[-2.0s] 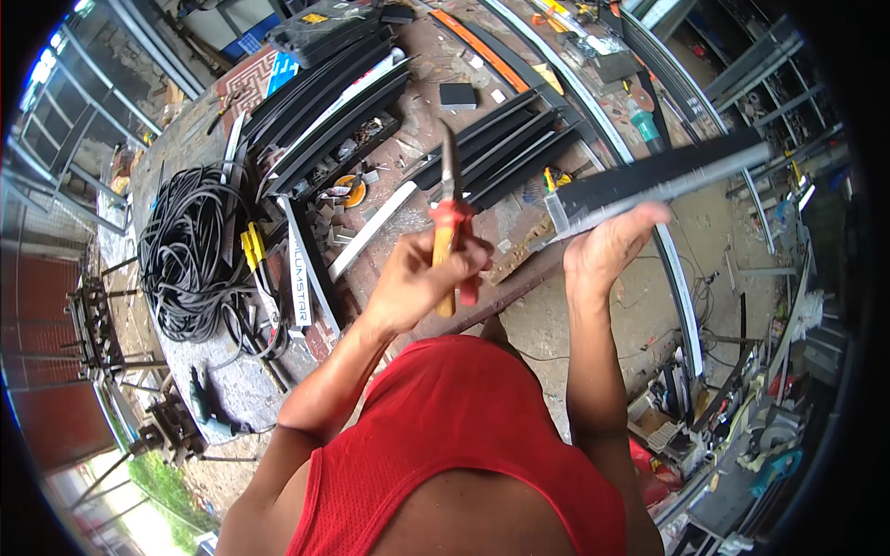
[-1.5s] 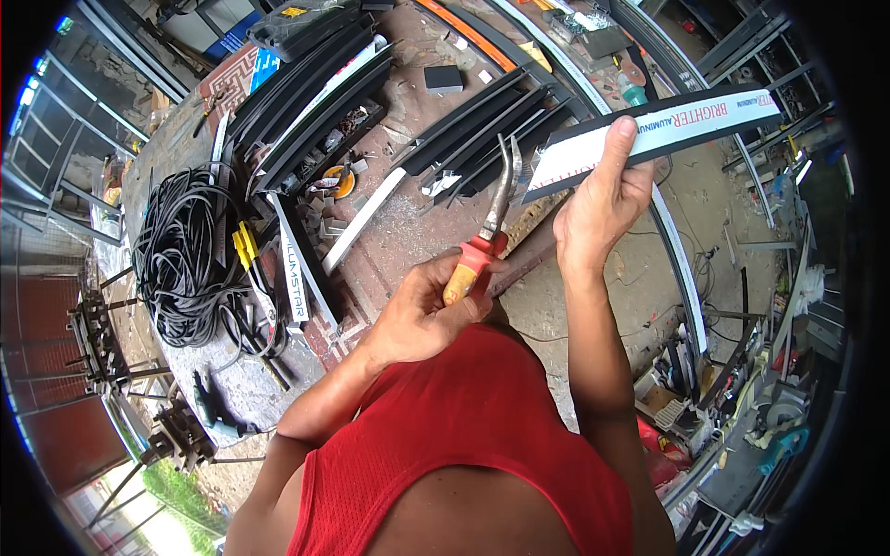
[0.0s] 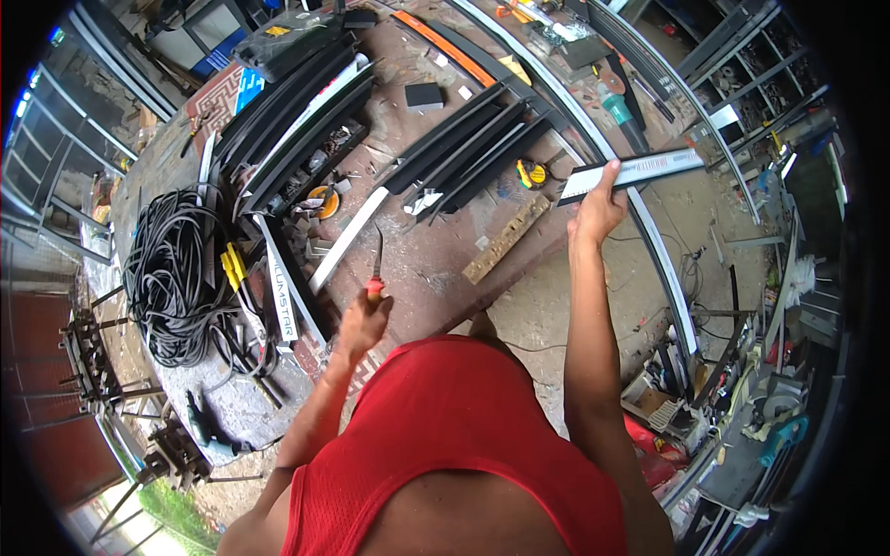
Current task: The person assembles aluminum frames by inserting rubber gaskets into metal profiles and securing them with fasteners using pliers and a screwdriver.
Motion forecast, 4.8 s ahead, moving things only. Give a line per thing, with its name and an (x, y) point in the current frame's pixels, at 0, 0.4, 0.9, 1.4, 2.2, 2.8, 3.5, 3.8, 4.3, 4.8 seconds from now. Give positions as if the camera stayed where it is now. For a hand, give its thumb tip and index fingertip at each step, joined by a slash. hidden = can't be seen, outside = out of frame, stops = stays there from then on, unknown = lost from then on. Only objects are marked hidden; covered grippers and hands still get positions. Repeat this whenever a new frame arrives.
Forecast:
black aluminum profile: (630, 172) (565, 158) (585, 154) (589, 150) (514, 194) (511, 226) (400, 119) (403, 108) stops
black aluminum profile: (438, 135) (438, 135) (438, 135) (438, 135) (438, 135) (438, 135) (438, 135) (465, 116) (460, 109) (547, 219)
left hand: (388, 299)/(382, 302) (487, 255)/(501, 244) (490, 265)/(498, 254) (485, 252)/(491, 247) (350, 229)/(353, 222) (376, 231)/(374, 231) (407, 131)/(378, 116) (443, 141)/(432, 139) (426, 140)/(417, 124) (502, 284)/(500, 236)
right hand: (618, 157)/(600, 168) (601, 176)/(547, 129) (602, 122)/(575, 123) (590, 137)/(561, 138) (669, 154)/(639, 144) (647, 197)/(611, 187) (556, 187)/(535, 197) (561, 192)/(549, 200) (553, 200)/(542, 203) (619, 168)/(567, 144)

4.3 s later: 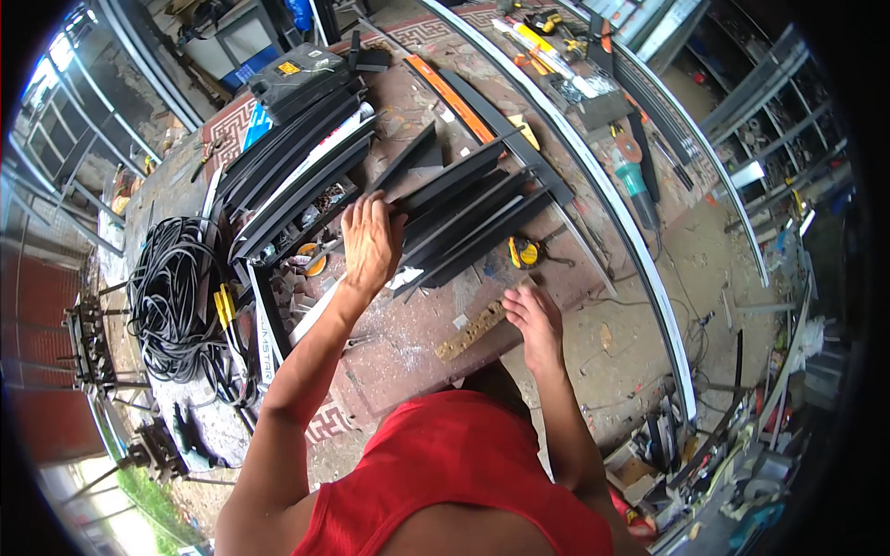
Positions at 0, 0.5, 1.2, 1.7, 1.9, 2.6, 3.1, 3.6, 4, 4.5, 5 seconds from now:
black aluminum profile: (438, 185) (496, 326) (454, 280) (446, 265) (458, 264) (426, 278) (379, 166) (352, 208) (412, 206) (417, 213) (384, 236)
left hand: (401, 217)/(392, 200) (442, 389)/(448, 340) (415, 387)/(411, 341) (405, 359)/(404, 313) (405, 371)/(406, 325) (393, 353)/(387, 300) (318, 194)/(363, 155) (180, 113)/(231, 103) (282, 13)/(328, 31) (297, 1)/(344, 27) (256, 41)/(303, 58)
right hand: (528, 288)/(520, 286) (588, 280)/(531, 252) (503, 231)/(487, 246) (486, 234)/(480, 247) (527, 180)/(510, 199) (474, 192)/(468, 200) (413, 325)/(426, 280) (503, 317)/(518, 311) (464, 330)/(464, 313) (455, 317)/(464, 291) (460, 376)/(459, 366)

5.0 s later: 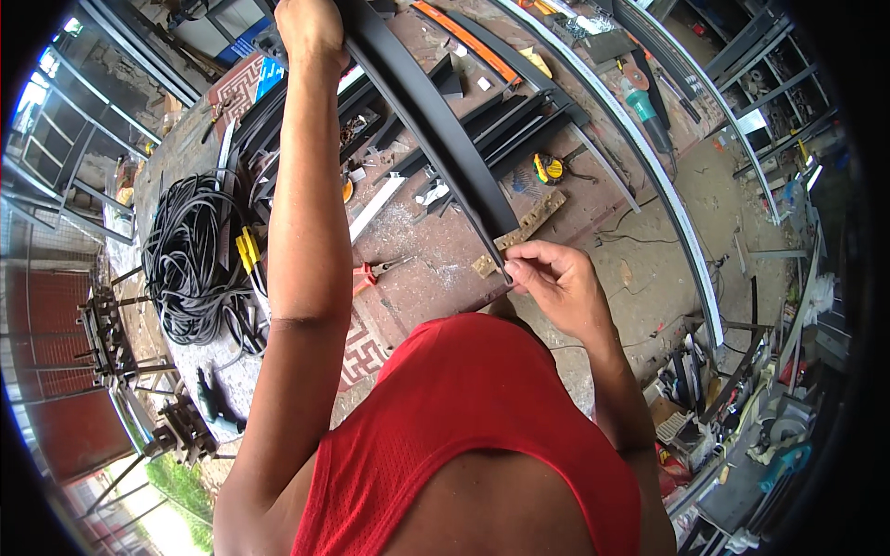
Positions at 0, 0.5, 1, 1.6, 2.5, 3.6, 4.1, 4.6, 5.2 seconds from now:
black aluminum profile: (431, 122) (426, 124) (443, 129) (409, 91) (436, 126) (566, 182) (517, 172) (621, 214) (611, 311)
red and yellow bent-nose pliers: (370, 274) (370, 274) (370, 274) (370, 274) (370, 274) (370, 274) (370, 274) (370, 274) (390, 285)
left hand: outside outside outside (278, 3)/(321, 8) (320, 93)/(349, 84) (502, 252)/(523, 272) (491, 274)/(461, 227) (315, 325)/(314, 327) (362, 276)/(359, 258)
right hand: (514, 264)/(510, 258) (513, 261)/(513, 248) (514, 253)/(523, 243) (498, 196)/(498, 180) (483, 170)/(472, 144) (605, 109)/(601, 99) (602, 78)/(549, 86) (674, 151)/(648, 148) (615, 244)/(598, 252)

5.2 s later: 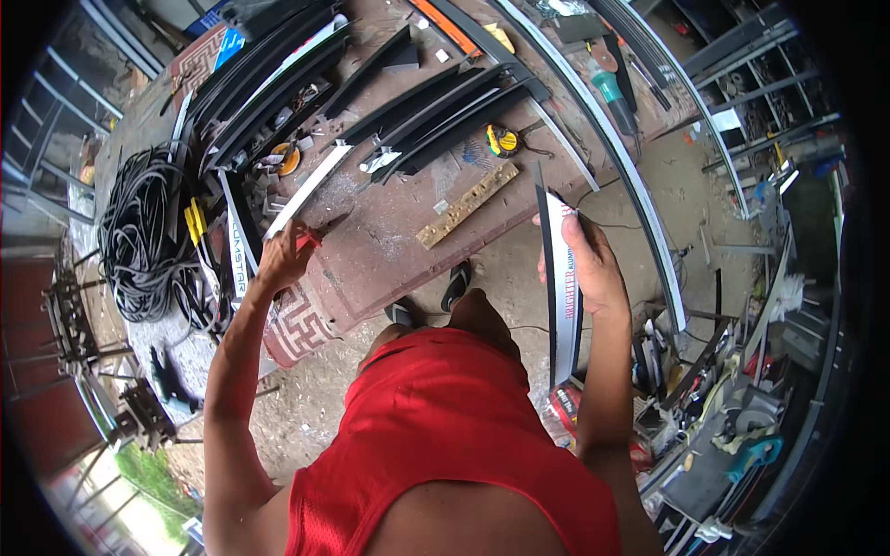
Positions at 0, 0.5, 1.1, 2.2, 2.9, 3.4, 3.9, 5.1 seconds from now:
black aluminum profile: (562, 285) (600, 225) (612, 184) (560, 209) (554, 202) (532, 156) (506, 166) (560, 170)
red and yellow bent-nose pliers: (309, 239) (437, 224) (523, 148) (388, 175) (412, 134) (356, 99) (347, 177) (339, 62)
left hand: (308, 245)/(306, 227) (435, 249)/(428, 252) (508, 183)/(484, 175) (400, 172)/(399, 192) (444, 171)/(443, 174) (418, 150)/(414, 145) (395, 225)/(393, 206) (407, 126)/(398, 116)
right hand: (567, 214)/(549, 223) (569, 171)/(553, 188) (567, 144)/(564, 171) (508, 190)/(512, 187) (475, 199)/(498, 169) (477, 171)/(479, 116) (624, 114)/(581, 113) (491, 174)/(515, 123)

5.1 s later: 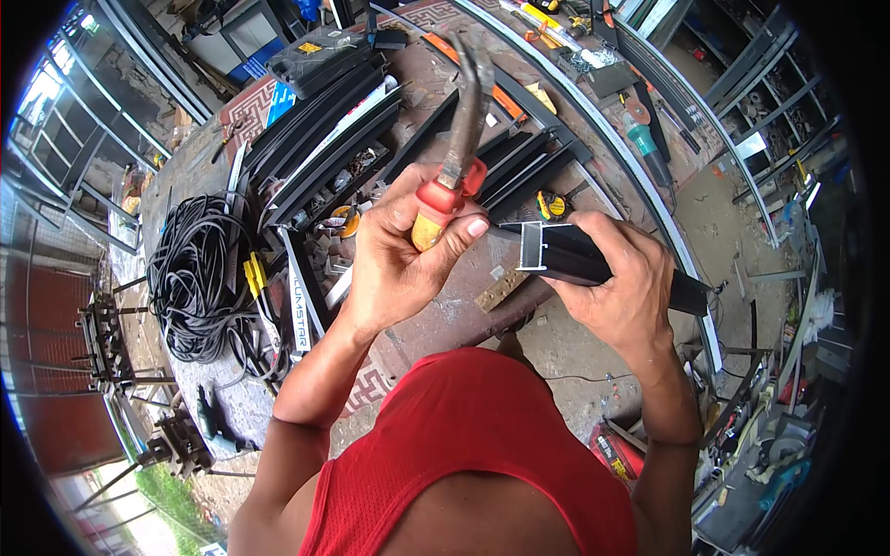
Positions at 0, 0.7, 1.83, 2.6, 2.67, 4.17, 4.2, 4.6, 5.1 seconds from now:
black aluminum profile: (612, 264) (559, 246) (524, 219) (570, 289) (574, 289) (500, 249) stops
red and yellow bent-nose pliers: (445, 192) (404, 275) (406, 285) stops
orange and black screwdriver: hidden hidden hidden hidden hidden (660, 80) (657, 79) (561, 184) (590, 178)
left hand: (486, 229)/(476, 217) (427, 272)/(406, 260) (489, 293)/(489, 254) (514, 316)/(532, 287) (524, 317)/(541, 287) (563, 235)/(552, 236) (571, 230)/(561, 233) (585, 188)/(586, 200) (601, 185)/(604, 202)
right hand: (553, 265)/(574, 221) (573, 171)/(557, 185) (568, 170)/(567, 177) (665, 215)/(647, 200) (665, 229)/(648, 216) (662, 92)/(663, 95) (657, 95)/(658, 98) (633, 99)/(629, 98) (637, 114)/(631, 111)

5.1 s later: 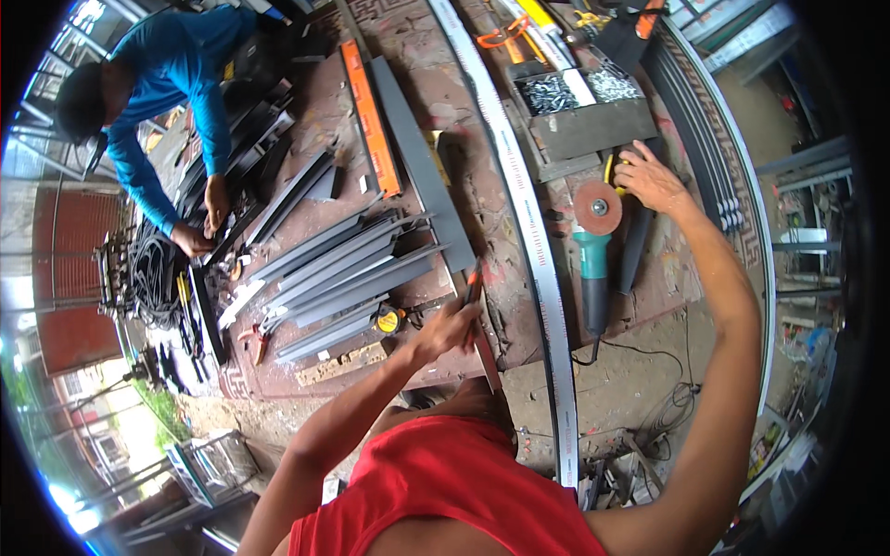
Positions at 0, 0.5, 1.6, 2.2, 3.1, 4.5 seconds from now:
black aluminum profile: (331, 335) (331, 335) (331, 335) (389, 405) (374, 391) (351, 435)
orange and black screwdriver: (473, 285) (436, 324) (263, 396) (340, 400) (327, 388) (290, 394)
left hand: (478, 302)/(479, 320) (433, 344)/(440, 337) (272, 398)/(281, 398) (345, 409)/(356, 420) (331, 391)/(328, 390) (302, 408)/(312, 406)
right hand: (631, 189)/(623, 182) (616, 155)/(614, 135) (373, 282)/(401, 286) (342, 401)/(366, 362) (347, 385)/(362, 366) (338, 440)/(334, 406)

